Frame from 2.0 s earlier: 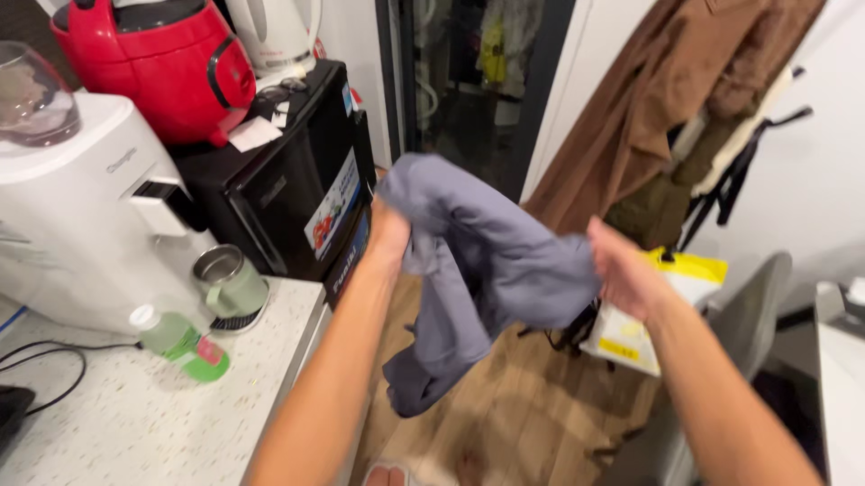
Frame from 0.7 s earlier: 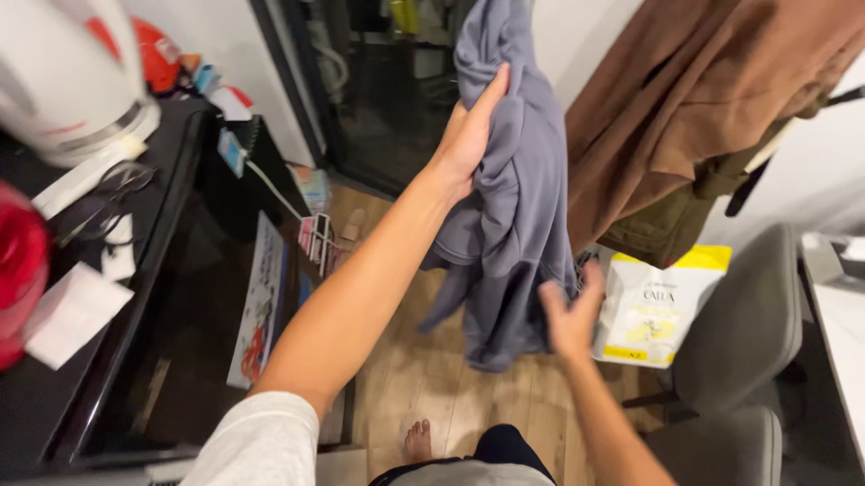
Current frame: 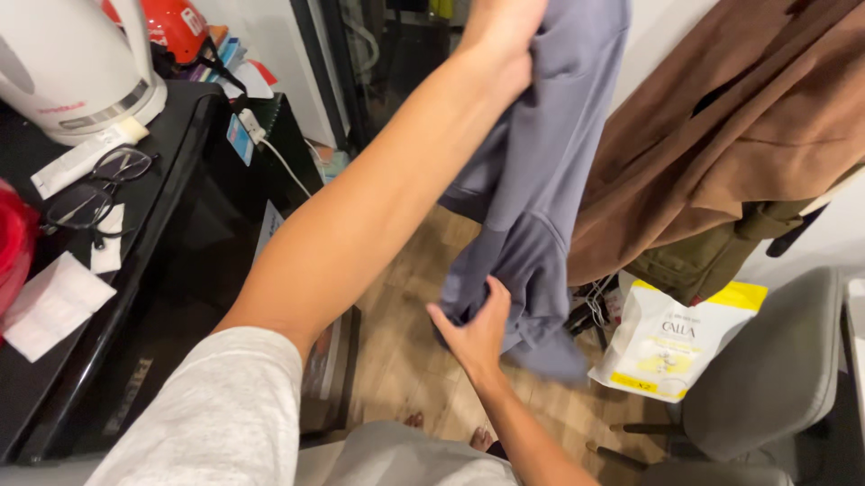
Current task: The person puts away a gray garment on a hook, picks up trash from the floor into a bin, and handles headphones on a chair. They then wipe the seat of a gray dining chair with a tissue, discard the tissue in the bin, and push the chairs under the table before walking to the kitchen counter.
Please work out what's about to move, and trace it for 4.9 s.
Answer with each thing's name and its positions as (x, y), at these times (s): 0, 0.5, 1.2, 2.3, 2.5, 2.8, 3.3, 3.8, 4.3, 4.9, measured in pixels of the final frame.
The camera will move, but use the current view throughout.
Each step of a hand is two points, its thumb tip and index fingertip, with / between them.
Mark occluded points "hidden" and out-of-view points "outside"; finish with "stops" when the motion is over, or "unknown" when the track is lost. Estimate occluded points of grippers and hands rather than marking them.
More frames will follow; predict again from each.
gray garment: (534, 189) (462, 201) (531, 163) outside outside outside outside hidden hidden hidden
left hand: (563, 27)/(529, 33) outside outside outside outside outside outside outside outside outside
right hand: (445, 305)/(488, 280) (597, 257)/(570, 259) (558, 82)/(552, 15) outside outside outside outside outside outside outside

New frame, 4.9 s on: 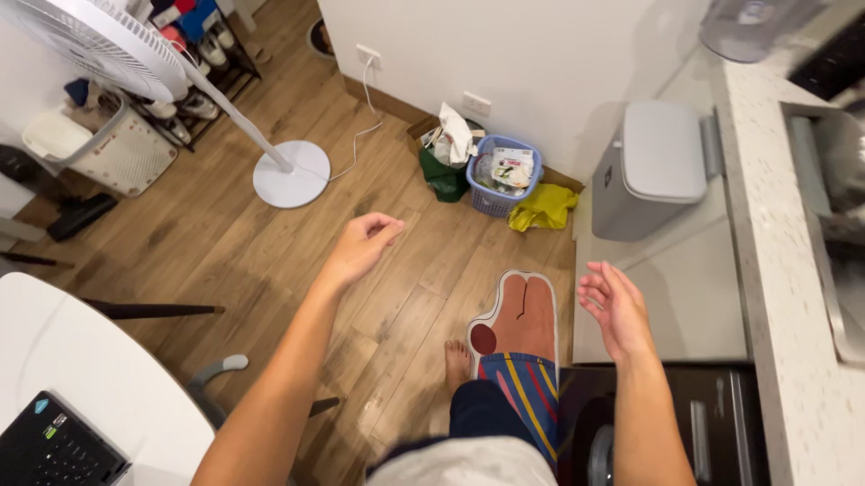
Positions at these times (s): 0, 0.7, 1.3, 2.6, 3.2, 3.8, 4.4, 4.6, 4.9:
yellow plastic bag: (543, 207) (543, 207) (543, 207) (543, 207) (567, 202) (580, 221) (513, 181) (511, 185) (517, 178)
left hand: (399, 231)/(401, 233) (454, 95)/(454, 103) (454, 40)/(451, 50) (506, 89)/(500, 94) (487, 169)/(486, 171) (502, 188)/(501, 190) (488, 185)/(485, 182) (486, 195)/(480, 190) (484, 201)/(474, 194)
right hand: (607, 266)/(588, 268) (588, 127)/(572, 140) (536, 163)/(520, 187) (610, 145)/(579, 152) (556, 223)/(567, 230) (593, 237)/(600, 239) (503, 198)/(507, 188) (499, 197)/(502, 190) (503, 188)/(507, 183)

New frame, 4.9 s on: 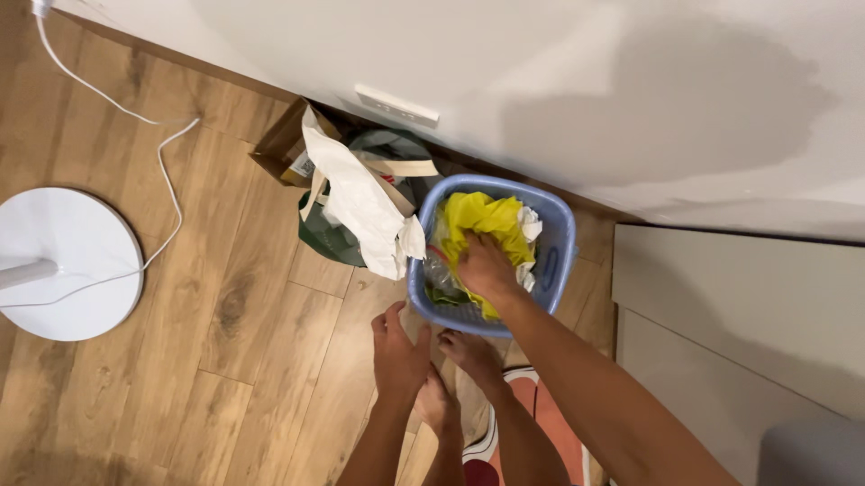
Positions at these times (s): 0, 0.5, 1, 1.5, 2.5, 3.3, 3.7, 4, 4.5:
left hand: (426, 326)/(402, 302) (383, 353)/(351, 327) outside outside outside outside outside outside outside
right hand: (461, 252)/(466, 226) (545, 277)/(572, 255) (769, 89)/(739, 50) unknown

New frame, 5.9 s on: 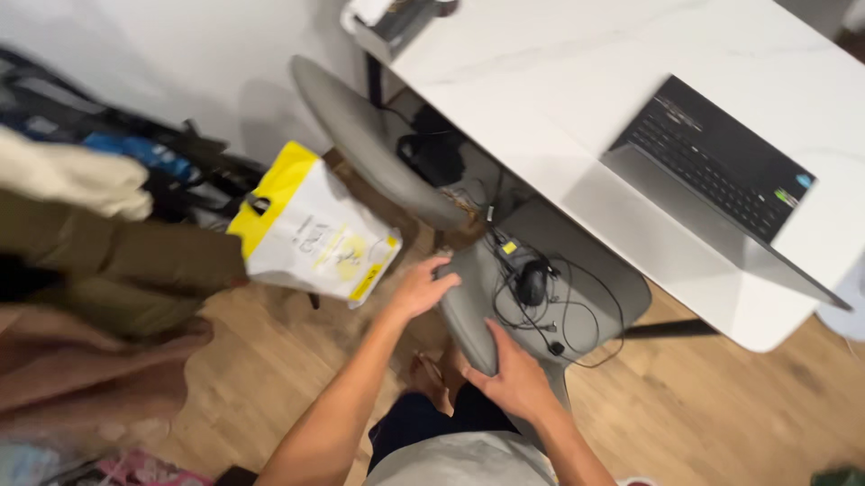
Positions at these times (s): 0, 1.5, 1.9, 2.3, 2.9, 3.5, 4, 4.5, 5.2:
black charger and mouse with tangled cables: (535, 283) (515, 302) (461, 179) (411, 130) (391, 117) (399, 142) hidden hidden hidden
gray dining chair: (520, 311) (521, 278) stops
left hand: (459, 278)/(447, 258) (426, 270)/(425, 271) (370, 101)/(371, 103) (360, 75)/(357, 85) (354, 83)/(349, 94) (361, 101)/(361, 104) (312, 283)/(314, 266) outside outside
right hand: (466, 375)/(490, 320) (502, 319)/(529, 296) (469, 221)/(491, 178) (401, 167)/(410, 122) (408, 167)/(406, 133) (626, 275)/(651, 260) (517, 231)/(513, 202) outside outside

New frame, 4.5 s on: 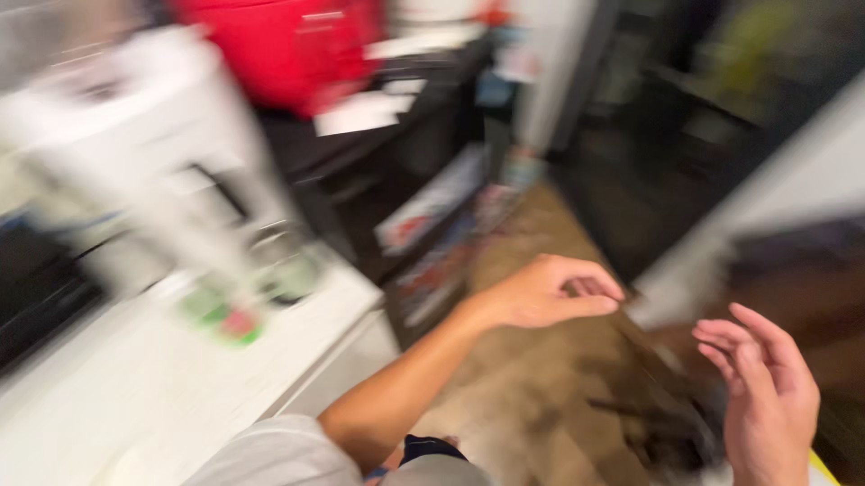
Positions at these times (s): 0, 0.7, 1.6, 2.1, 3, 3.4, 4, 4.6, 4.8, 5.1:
white tissue: hidden (109, 473) (438, 287) outside outside outside outside outside outside outside
left hand: (608, 311)/(615, 301) (114, 448)/(87, 469) (414, 272)/(428, 265) outside outside outside outside outside outside outside
right hand: (739, 341)/(731, 309) (223, 353)/(209, 359) (462, 279)/(448, 276) outside outside outside outside outside outside outside

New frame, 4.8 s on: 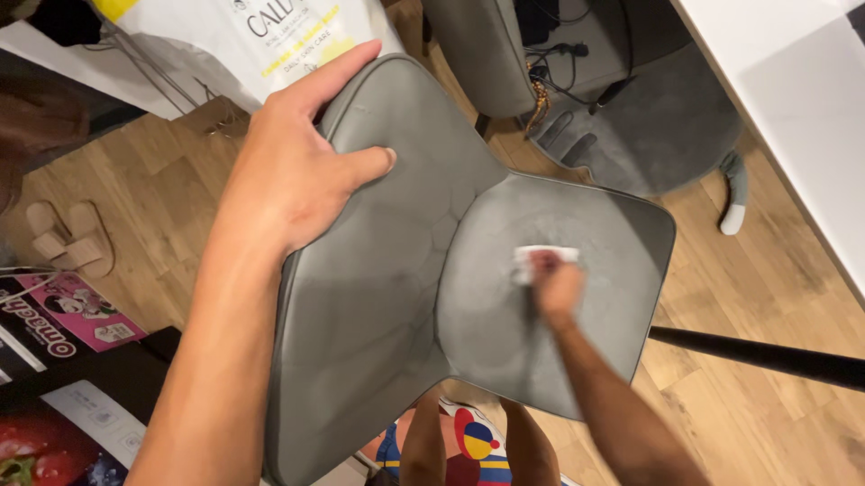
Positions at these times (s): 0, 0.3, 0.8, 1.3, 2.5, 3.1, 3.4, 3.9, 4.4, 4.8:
gray dining chair: (443, 283) (419, 276) (419, 255) (439, 274) (449, 266) (488, 239) (499, 233) (538, 243) (515, 279) (484, 280)
white tissue: (543, 263) (525, 319) (468, 242) (555, 369) (598, 228) (657, 221) (516, 197) (651, 253) (504, 392) (553, 204)
right hand: (530, 265)/(531, 268) (510, 313)/(507, 314) (455, 216)/(454, 227) (532, 353)/(535, 358) (590, 213)/(593, 221) (658, 206)/(657, 220) (505, 179)/(508, 194) (647, 241)/(650, 241) (500, 375)/(501, 376) (544, 190)/(542, 193)

